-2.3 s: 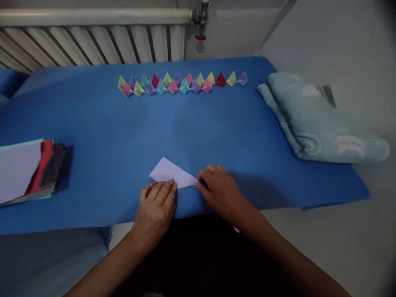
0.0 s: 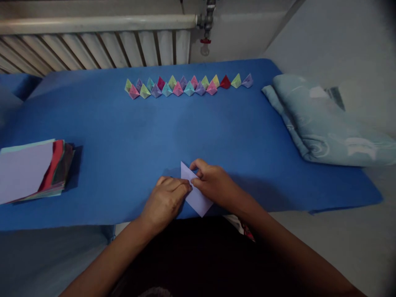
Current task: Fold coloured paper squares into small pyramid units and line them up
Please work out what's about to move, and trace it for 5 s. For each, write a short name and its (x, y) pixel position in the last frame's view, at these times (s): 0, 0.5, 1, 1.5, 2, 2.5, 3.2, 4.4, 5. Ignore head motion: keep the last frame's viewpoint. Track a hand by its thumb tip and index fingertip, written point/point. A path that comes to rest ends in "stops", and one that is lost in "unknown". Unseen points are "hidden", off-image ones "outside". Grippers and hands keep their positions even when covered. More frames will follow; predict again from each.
folded lavender paper: (197, 190) (197, 192) (197, 189) (193, 184) (193, 183) (193, 183) (192, 182) (189, 186) (183, 195)
left hand: (186, 189)/(194, 190) (187, 205)/(193, 194) (188, 205)/(192, 194) (190, 195)/(192, 193) (188, 190)/(188, 192) (184, 190)/(193, 184) (185, 200)/(199, 186) (174, 203)/(186, 194) (174, 199)/(174, 185)
right hand: (199, 179)/(190, 172) (224, 201)/(207, 197) (218, 199)/(209, 195) (215, 193)/(213, 195) (214, 190)/(216, 194) (216, 188)/(218, 192) (212, 210)/(206, 194) (198, 186)/(198, 188) (191, 194)/(197, 196)

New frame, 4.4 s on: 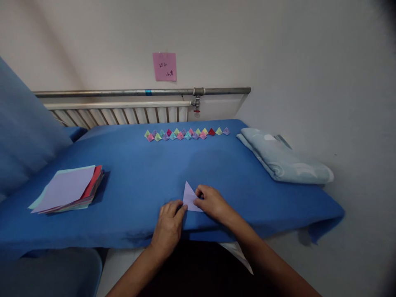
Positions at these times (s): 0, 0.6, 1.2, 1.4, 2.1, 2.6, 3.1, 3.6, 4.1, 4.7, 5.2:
folded lavender paper: (191, 199) (186, 202) (186, 198) (182, 205) (183, 211) (195, 223) (194, 210) (191, 210) stops
left hand: (179, 212)/(188, 204) (180, 205)/(179, 198) (179, 204)/(179, 209) (175, 207)/(173, 217) (175, 210)/(173, 219) (183, 218)/(179, 226) (197, 216)/(189, 198) (187, 208)/(188, 198) (186, 206)/(186, 198) (185, 205)/(187, 198) (181, 209)/(183, 200)
right hand: (197, 200)/(197, 200) (192, 200)/(196, 201) (191, 198)/(194, 200) (200, 197)/(197, 195) (187, 203)/(186, 195) (191, 212)/(187, 196) (196, 201)/(193, 202) (193, 201)/(190, 202) (197, 204)/(187, 198) (194, 207)/(185, 201) (198, 208)/(189, 202)

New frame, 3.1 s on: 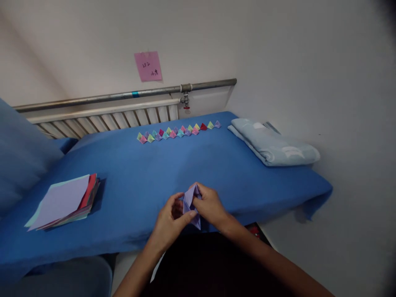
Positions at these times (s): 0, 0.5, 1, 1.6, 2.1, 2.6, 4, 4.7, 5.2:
left hand: (194, 211)/(186, 194) (185, 204)/(185, 194) (184, 202)/(184, 195) (183, 201)/(184, 194) (179, 205)/(180, 196) (178, 200)/(180, 190) (182, 201)/(179, 209) (175, 198)/(175, 197) (179, 214)/(189, 207)
right hand: (192, 196)/(190, 197) (190, 197)/(187, 198) (194, 199)/(184, 195) (192, 202)/(182, 197) (196, 203)/(186, 198) (199, 201)/(186, 196) (189, 206)/(192, 208) (194, 206)/(190, 202) (199, 204)/(197, 206)

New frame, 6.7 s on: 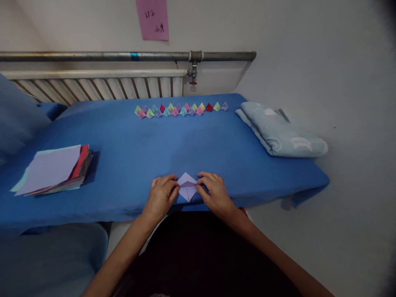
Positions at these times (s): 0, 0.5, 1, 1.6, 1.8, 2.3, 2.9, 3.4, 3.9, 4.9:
left hand: (177, 186)/(180, 185) (176, 182)/(176, 185) (176, 181)/(175, 185) (171, 182)/(176, 179) (176, 187)/(186, 185) (181, 190)/(192, 187) (180, 194)/(187, 186) (180, 186)/(185, 186) (177, 183)/(184, 182) (178, 181)/(175, 184)
right hand: (198, 185)/(195, 187) (197, 180)/(198, 186) (197, 180)/(198, 185) (200, 180)/(200, 182) (199, 180)/(200, 182) (198, 181)/(199, 182) (200, 181)/(199, 183) (198, 183)/(191, 185) (187, 185)/(186, 186) (187, 181)/(188, 185)

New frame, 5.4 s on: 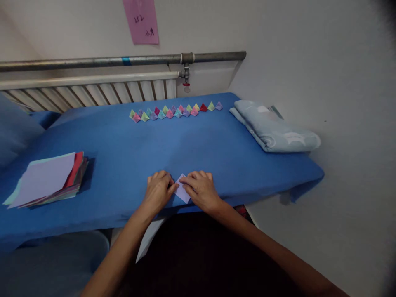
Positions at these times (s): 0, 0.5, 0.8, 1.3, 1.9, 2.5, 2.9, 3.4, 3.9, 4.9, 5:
folded lavender paper: (183, 188) (184, 189) (183, 189) (184, 191) (183, 190) (185, 186) (190, 168) (195, 175) (191, 178) (188, 183) (189, 181)
left hand: (176, 182)/(172, 186) (174, 186)/(181, 183) (169, 197)/(180, 188) (184, 179)/(189, 177) (183, 178)/(186, 177) (176, 183)/(176, 182) (185, 173)/(178, 176) (191, 176)/(188, 177) (187, 177)/(182, 182) (180, 188)/(184, 185) (181, 187)/(183, 185)
right hand: (185, 184)/(179, 182) (185, 184)/(179, 179) (185, 183)/(181, 177) (186, 186)/(184, 181) (188, 189)/(184, 185) (206, 174)/(201, 172) (196, 174)/(193, 179) (196, 175)/(195, 179) (192, 177)/(192, 182) (197, 188)/(193, 187) (198, 186)/(194, 186)

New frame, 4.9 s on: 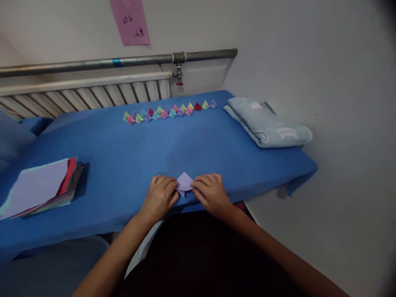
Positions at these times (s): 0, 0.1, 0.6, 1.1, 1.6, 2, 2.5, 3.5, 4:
left hand: (177, 189)/(180, 185) (177, 188)/(180, 185) (177, 179)/(176, 183) (177, 179)/(174, 182) (178, 178)/(173, 182) (178, 177)/(174, 182) (178, 177)/(173, 182) (180, 188)/(185, 183) (180, 188)/(186, 181)
right hand: (193, 188)/(190, 187) (194, 186)/(191, 186) (193, 180)/(195, 184) (194, 179)/(196, 185) (195, 180)/(197, 185) (195, 180)/(194, 182) (184, 183)/(186, 184) (185, 182)/(186, 184) (188, 182)/(185, 182)

